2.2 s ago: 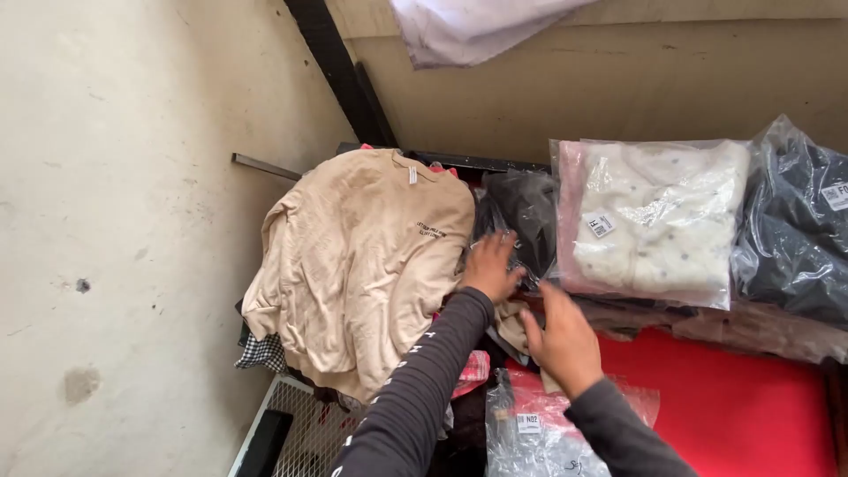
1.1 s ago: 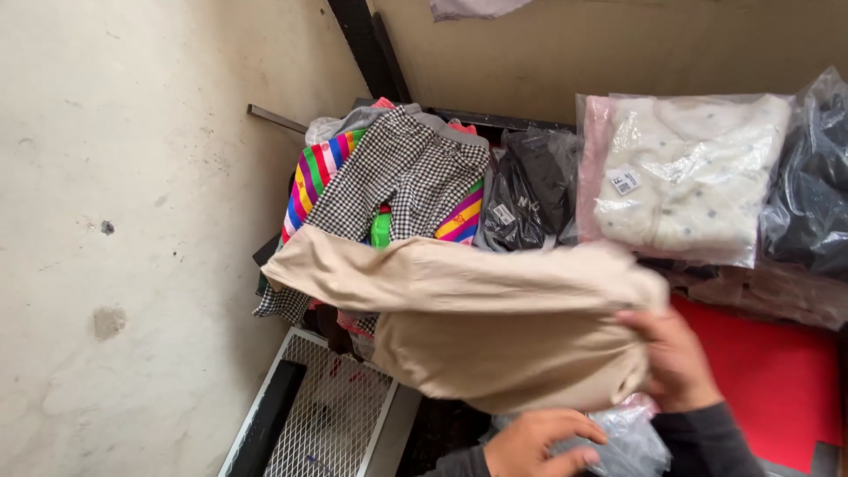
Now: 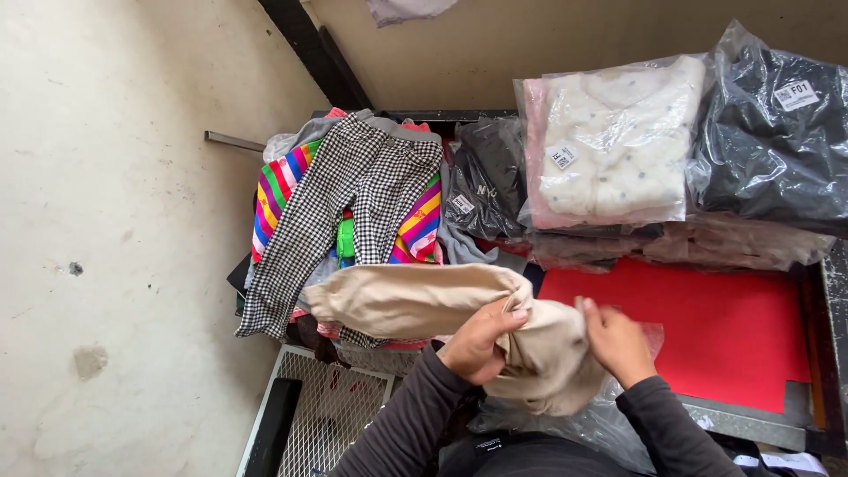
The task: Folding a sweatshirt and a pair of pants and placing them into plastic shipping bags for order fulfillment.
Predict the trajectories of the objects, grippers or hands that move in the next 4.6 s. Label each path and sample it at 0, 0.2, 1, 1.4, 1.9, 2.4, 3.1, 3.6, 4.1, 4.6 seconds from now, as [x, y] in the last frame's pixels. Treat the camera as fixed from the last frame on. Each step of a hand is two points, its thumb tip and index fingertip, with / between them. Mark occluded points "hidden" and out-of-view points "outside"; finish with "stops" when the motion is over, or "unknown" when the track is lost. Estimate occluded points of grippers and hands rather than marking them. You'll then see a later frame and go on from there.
beige sweatshirt: [523, 338] [541, 346] [579, 372] [585, 386] [522, 283] [548, 319] [563, 325] [575, 317] [569, 305] [574, 309]
left hand: [527, 313]/[545, 298] [554, 356]/[562, 311] [562, 399]/[574, 369] [566, 432]/[583, 407] [436, 246]/[423, 237] [502, 341]/[467, 314] [487, 304]/[468, 266] [468, 266]/[446, 241] [538, 388]/[556, 366] [539, 377]/[533, 341]
right hand: [579, 303]/[585, 323] [575, 294]/[542, 310] [624, 317]/[612, 325] [522, 354]/[506, 345] [478, 181]/[505, 137] [640, 310]/[638, 288] [658, 320]/[687, 300] [681, 305]/[704, 274] [694, 321]/[691, 310] [679, 358]/[678, 336]

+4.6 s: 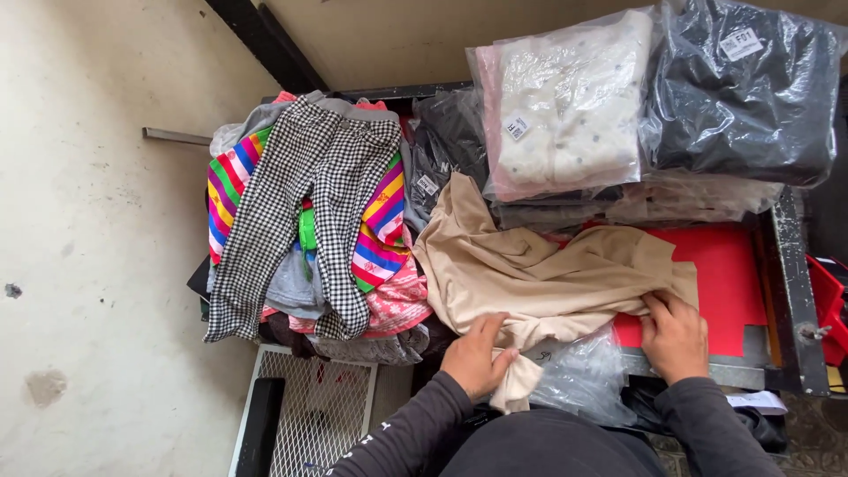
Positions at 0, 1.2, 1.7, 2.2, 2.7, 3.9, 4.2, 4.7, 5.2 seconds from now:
beige sweatshirt: [543, 281] [571, 309] [573, 306] [588, 306] [594, 305] [595, 295] [594, 304] stops
left hand: [514, 352]/[506, 317] [453, 241]/[455, 238] [471, 318]/[447, 302] [476, 306]/[474, 291] [450, 346]/[463, 333] [478, 339]/[470, 349] [483, 310]/[489, 298] [473, 329]/[471, 335] [492, 340]/[469, 307]
right hand: [647, 317]/[645, 296] [698, 256]/[709, 246] [618, 308]/[649, 276] [650, 295]/[674, 265] [648, 340]/[660, 334] [552, 364]/[554, 376] [540, 332]/[542, 325] [595, 377]/[594, 344] [625, 353]/[623, 338]

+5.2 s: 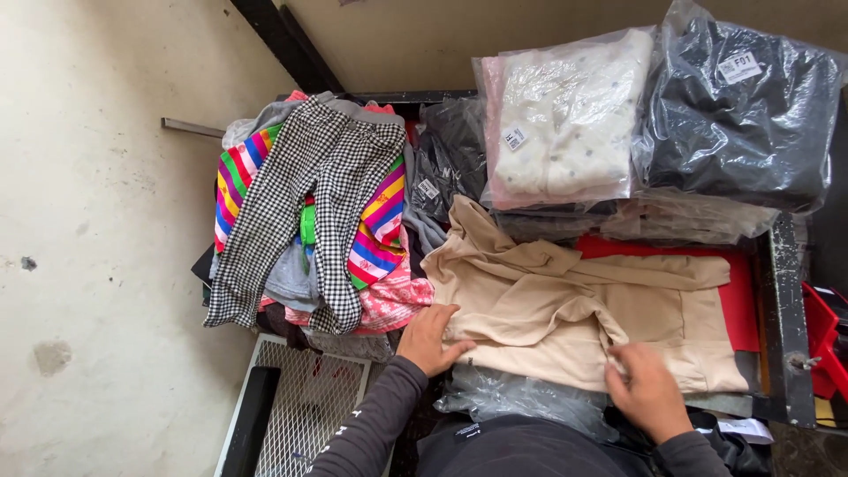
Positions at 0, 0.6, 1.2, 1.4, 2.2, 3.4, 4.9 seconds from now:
left hand: [476, 343]/[457, 309] [429, 323]/[436, 317] [453, 363]/[465, 326] [443, 342]/[450, 338] [452, 248]/[454, 211] [456, 269]/[445, 260] [480, 356]/[476, 319]
right hand: [609, 369]/[609, 354] [684, 317]/[672, 302] [647, 394]/[660, 354] [676, 381]/[677, 372] [670, 268]/[670, 247] [704, 319]/[679, 298] [671, 321]/[652, 298]

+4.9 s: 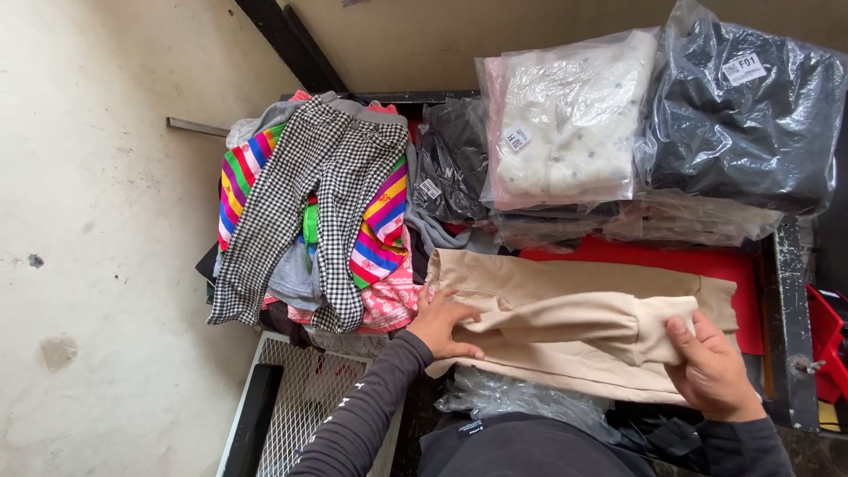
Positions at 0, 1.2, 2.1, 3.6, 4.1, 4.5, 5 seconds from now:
beige sweatshirt: [576, 325] [573, 323] [572, 310] [615, 291] [585, 305] [657, 316] [681, 317]
clear plastic bag with label: [527, 397] [527, 397] [527, 397] [527, 397] [527, 397] [548, 363] [537, 345]
left hand: [481, 358]/[478, 320] [530, 342]/[519, 303] [537, 294]/[518, 279] [507, 271]/[511, 259] [536, 318]/[520, 299] [520, 349]/[520, 347] [473, 300]/[473, 306]
right hand: [673, 323]/[654, 300] [684, 316]/[692, 302] [532, 371]/[533, 331] [685, 285]/[666, 277] [623, 313]/[666, 308] [661, 315]/[674, 302] [627, 341]/[630, 316]

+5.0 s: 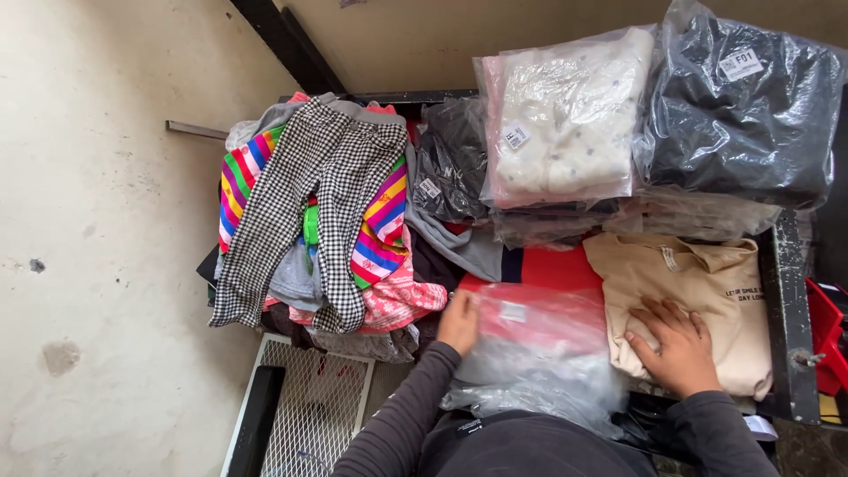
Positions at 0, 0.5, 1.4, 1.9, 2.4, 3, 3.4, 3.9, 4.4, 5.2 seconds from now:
clear plastic bag with label: [541, 342] [517, 346] [652, 314] [633, 318] [605, 373] [578, 336] [568, 313] [540, 320] [544, 308] [560, 336]
left hand: [475, 299]/[475, 304] [513, 295]/[524, 290] [527, 413]/[524, 394] [528, 333]/[532, 329] [513, 281]/[531, 272] [528, 324]/[529, 315] [468, 290]/[467, 296] [471, 309]/[471, 301] [506, 369]/[505, 363] [509, 334]/[493, 335]
right hand: [629, 338]/[632, 313] [527, 326]/[559, 254] [721, 341]/[724, 333] [695, 340]/[692, 330] [676, 316]/[680, 299] [663, 291]/[612, 282] [680, 278]/[695, 264] [598, 312]/[621, 287] [605, 321]/[659, 298] [676, 308]/[683, 303]

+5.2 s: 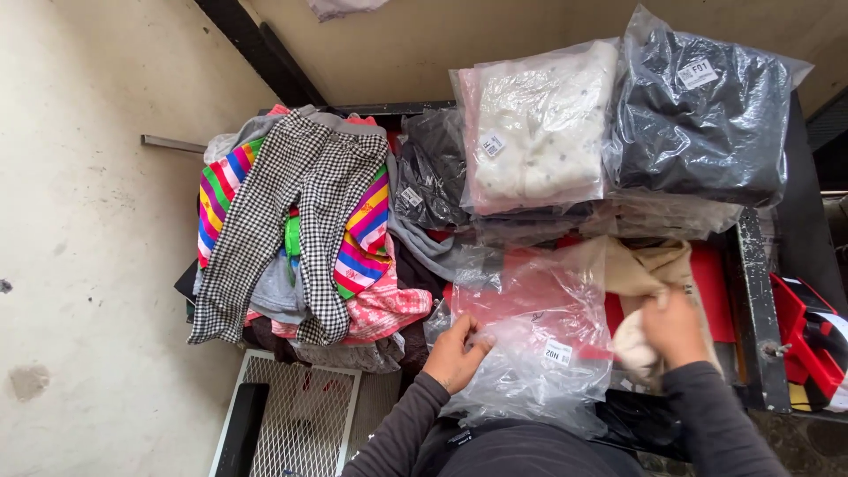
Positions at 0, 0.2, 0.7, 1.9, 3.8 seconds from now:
beige sweatshirt: [652, 305] [664, 306] [674, 302] [591, 328] [560, 310]
clear plastic bag with label: [533, 329] [532, 331] [536, 332] [560, 300] [560, 304]
left hand: [491, 336]/[476, 337] [488, 333]/[475, 334] [499, 304]/[488, 325] [560, 378]/[551, 353] [488, 375]/[500, 340]
right hand: [650, 303]/[657, 299] [686, 313]/[700, 300] [648, 312]/[665, 303] [574, 325]/[585, 305] [546, 325]/[545, 300]

